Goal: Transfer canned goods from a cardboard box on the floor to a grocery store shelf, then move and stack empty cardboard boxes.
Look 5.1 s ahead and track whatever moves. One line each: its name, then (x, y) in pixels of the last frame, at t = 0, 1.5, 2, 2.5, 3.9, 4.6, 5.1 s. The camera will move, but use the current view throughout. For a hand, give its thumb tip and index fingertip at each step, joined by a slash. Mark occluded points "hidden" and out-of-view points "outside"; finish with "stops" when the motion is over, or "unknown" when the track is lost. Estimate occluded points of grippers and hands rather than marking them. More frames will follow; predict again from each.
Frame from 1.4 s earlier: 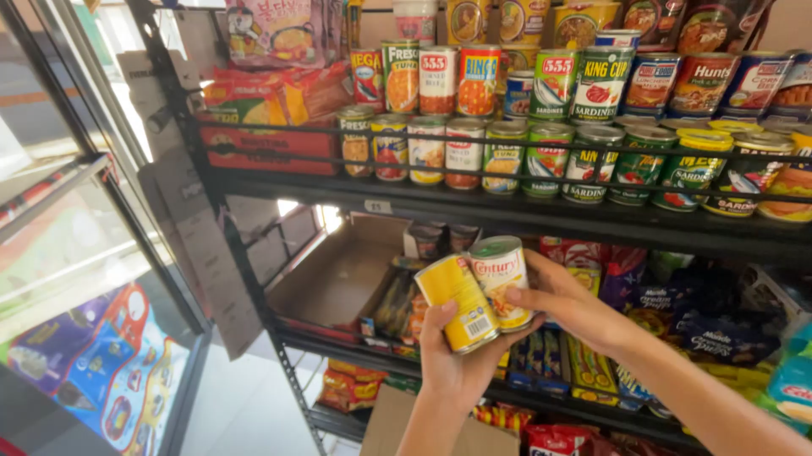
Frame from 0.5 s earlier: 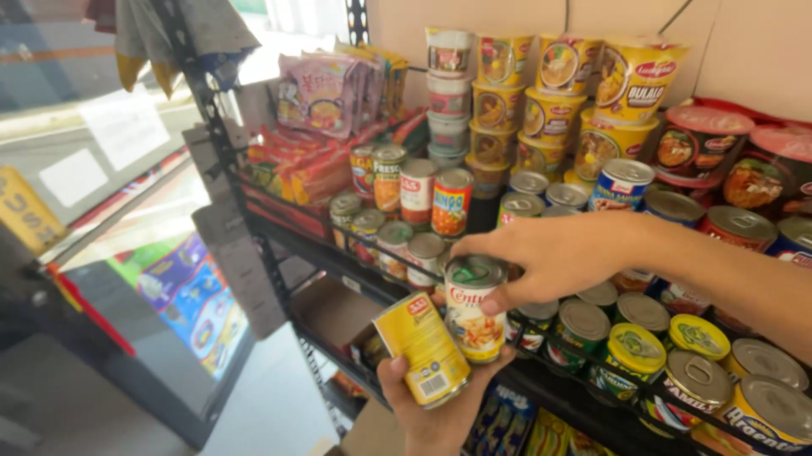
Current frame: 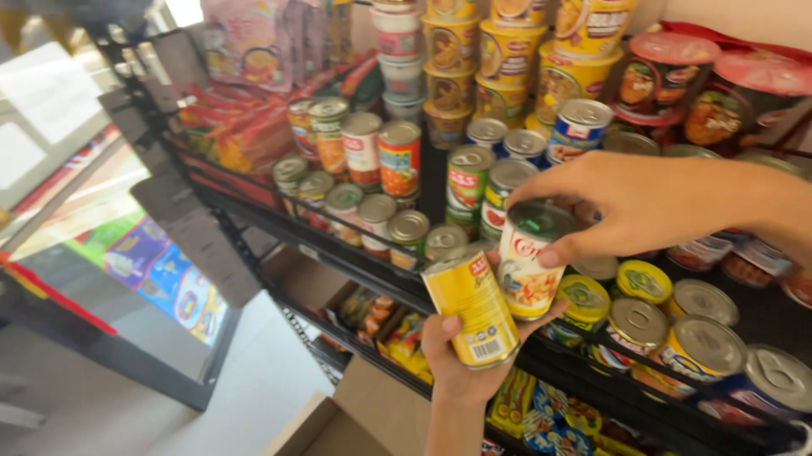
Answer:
yellow 555 Spanish-style can: (471, 309) (329, 304) (311, 316) (287, 322) (314, 301) (313, 264) (316, 265)
white Century tuna can with green lid: (533, 260) (313, 235) (299, 244) (273, 250) (301, 232) (315, 128) (330, 147)
white and red 555 can: (363, 148) (408, 79) (442, 177) (433, 197) (425, 208) stops
left hand: (447, 315)/(493, 252) (315, 317)/(328, 266) (295, 332)/(306, 278) (272, 338)/(284, 282) (296, 316)/(305, 267) (303, 266)/(306, 229) (308, 268)/(312, 228)
right hand: (544, 261)/(511, 207) (417, 75)/(443, 61) (460, 164)/(463, 151) (449, 190)/(448, 187) (427, 103)/(434, 107) (344, 132)/(349, 101) (354, 147)/(378, 114)

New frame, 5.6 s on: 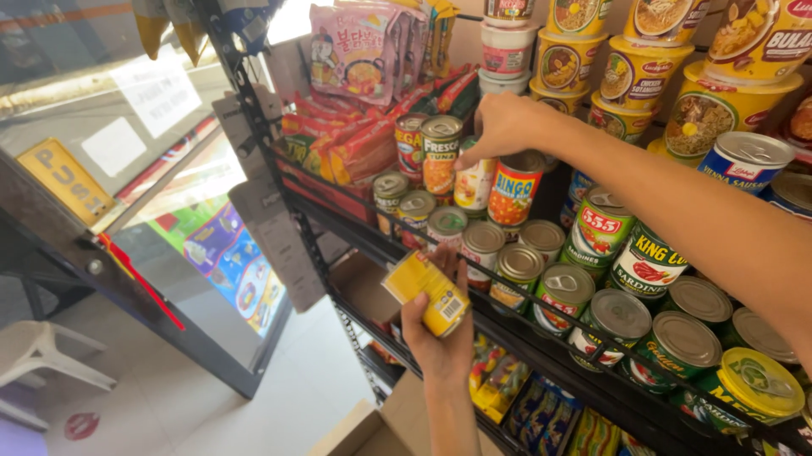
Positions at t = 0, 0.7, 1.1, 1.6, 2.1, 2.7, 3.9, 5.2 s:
yellow 555 Spanish-style can: (428, 294) (425, 290) (440, 278) (434, 267) (442, 246) (436, 246) (452, 255) (477, 273)
white and red 555 can: (540, 242) (540, 242) (540, 242) (540, 242) (539, 244) (552, 159) hidden (515, 185)
orange Bingo can: (515, 190) (515, 190) (518, 179) (470, 215) (474, 195) (470, 194) (467, 205) (436, 235)
left hand: (423, 296)/(425, 253) (421, 291)/(423, 253) (440, 281)/(440, 234) (427, 280)/(428, 227) (433, 255)/(438, 208) (426, 254)/(430, 209) (459, 271)/(446, 226) (462, 298)/(420, 261)
right hand: (463, 169)/(497, 143) (459, 167)/(490, 142) (519, 186)/(532, 133) (529, 187)/(535, 177) (543, 229)/(542, 231) (574, 120)/(562, 119) (452, 209)/(446, 177) (592, 221)/(604, 175)

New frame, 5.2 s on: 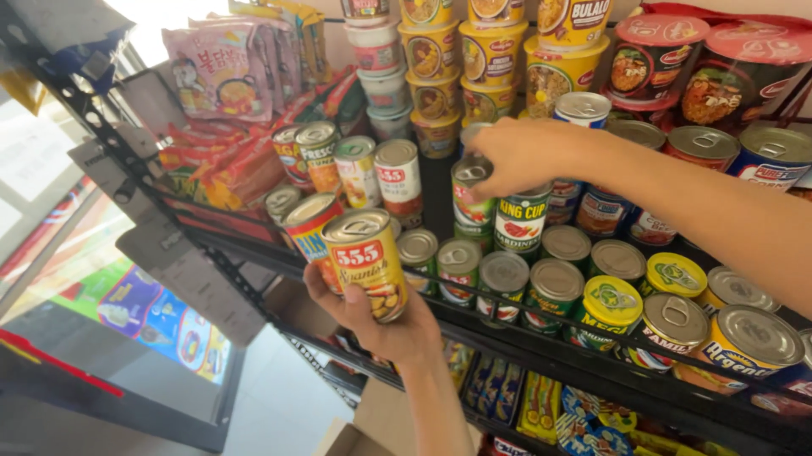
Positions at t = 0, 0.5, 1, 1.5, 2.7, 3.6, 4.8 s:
yellow 555 Spanish-style can: (367, 265) (353, 286) (374, 274) (371, 268) (430, 191) (431, 198) (429, 189)
orange Bingo can: (317, 238) (301, 261) (325, 250) (322, 243) (329, 219) (356, 220) (471, 201)
green 555 sardines can: (472, 196) (446, 183) (446, 186) (442, 210) hidden hidden hidden
left hand: (351, 291)/(312, 266) (333, 310)/(299, 283) (355, 298)/(325, 271) (349, 287)/(323, 266) (346, 240)/(321, 233) (369, 245)/(333, 225) (442, 239)/(436, 217)
right hand: (469, 193)/(474, 150) (453, 178)/(451, 142) (462, 187)/(447, 155) (443, 210)/(460, 177) (410, 188)/(408, 135) (414, 195)/(421, 147) (462, 201)/(471, 159)

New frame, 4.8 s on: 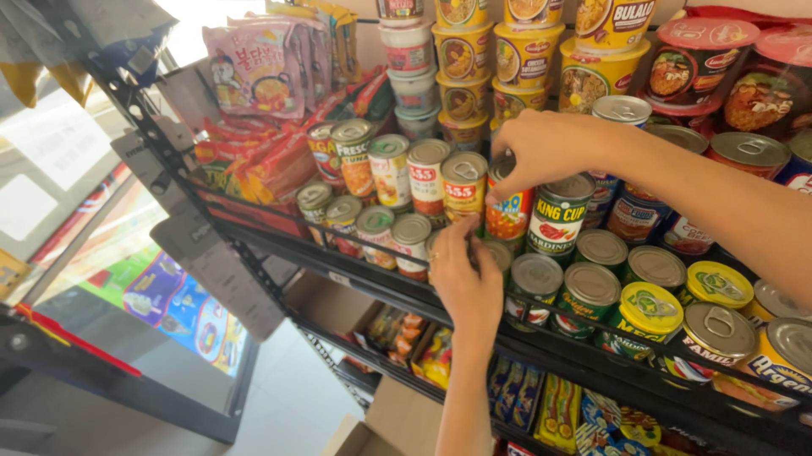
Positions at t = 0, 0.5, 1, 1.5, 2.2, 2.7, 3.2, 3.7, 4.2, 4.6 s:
left hand: (475, 240)/(470, 218) (393, 238)/(371, 211) (387, 410)/(368, 381) outside outside outside outside outside outside (521, 431)/outside
right hand: (497, 203)/(505, 161) (486, 157)/(492, 129) (454, 330)/(447, 314) outside outside outside outside outside outside outside/(637, 448)

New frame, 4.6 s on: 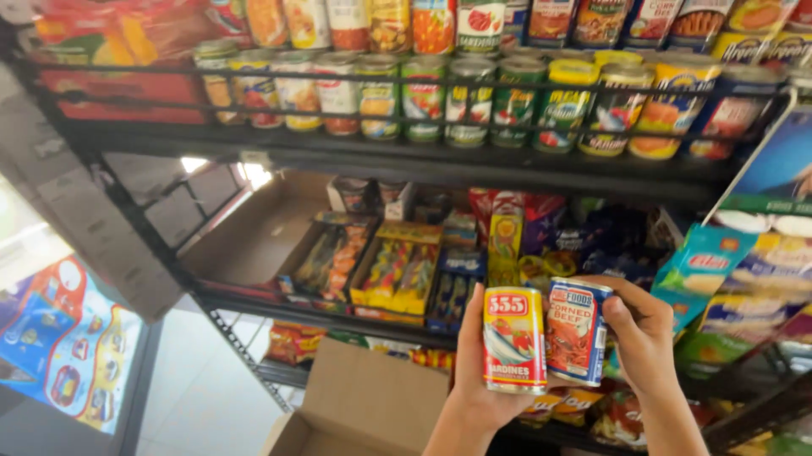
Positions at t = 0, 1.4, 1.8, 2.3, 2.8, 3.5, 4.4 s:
red and yellow 555 sardines can: (514, 339) outside outside outside (609, 21) (608, 36) outside
blue Purefoods corned beef can: (576, 331) (731, 67) (722, 86) hidden hidden hidden hidden
left hand: (475, 292)/(538, 300) outside outside outside (544, 1)/(579, 14) (545, 17)/(569, 33) (499, 25)/(500, 12)
right hand: (606, 300)/(584, 285) (734, 76)/(722, 49) (713, 86)/(694, 83) (696, 3)/outside (611, 22)/(563, 14) (591, 23)/(550, 36) (550, 3)/outside

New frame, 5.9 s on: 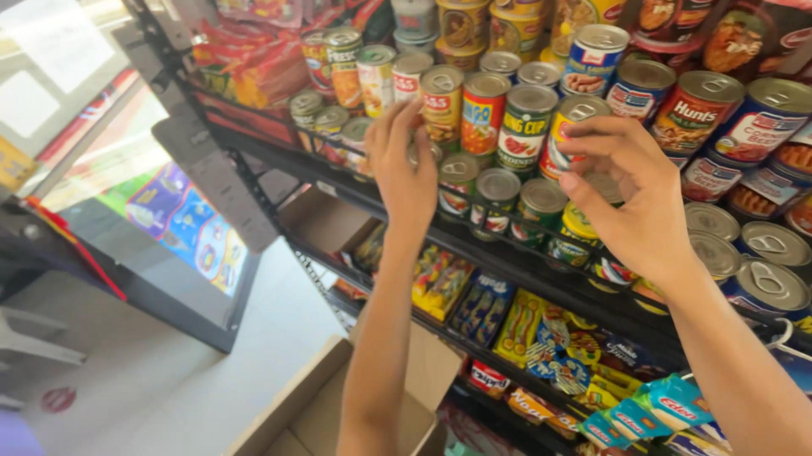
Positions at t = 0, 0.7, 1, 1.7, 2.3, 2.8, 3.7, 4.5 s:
red and yellow 555 can: hidden hidden hidden hidden outside outside outside (391, 417)
green 555 sardines can: hidden hidden hidden hidden outside (357, 445) (345, 433) (450, 425)
left hand: (421, 129)/(416, 101) (442, 95)/(448, 78) (424, 109)/(420, 75) (267, 394)/(252, 394) outside/(325, 453) outside/(301, 449) (280, 442)/(302, 444) (376, 387)/(403, 404)
right hand: (566, 178)/(565, 146) (549, 159)/(545, 132) (545, 168)/(541, 144) (325, 397)/(306, 385) (321, 451)/(315, 445) (355, 445)/(351, 435) (352, 414)/(338, 401) (456, 426)/(468, 385)

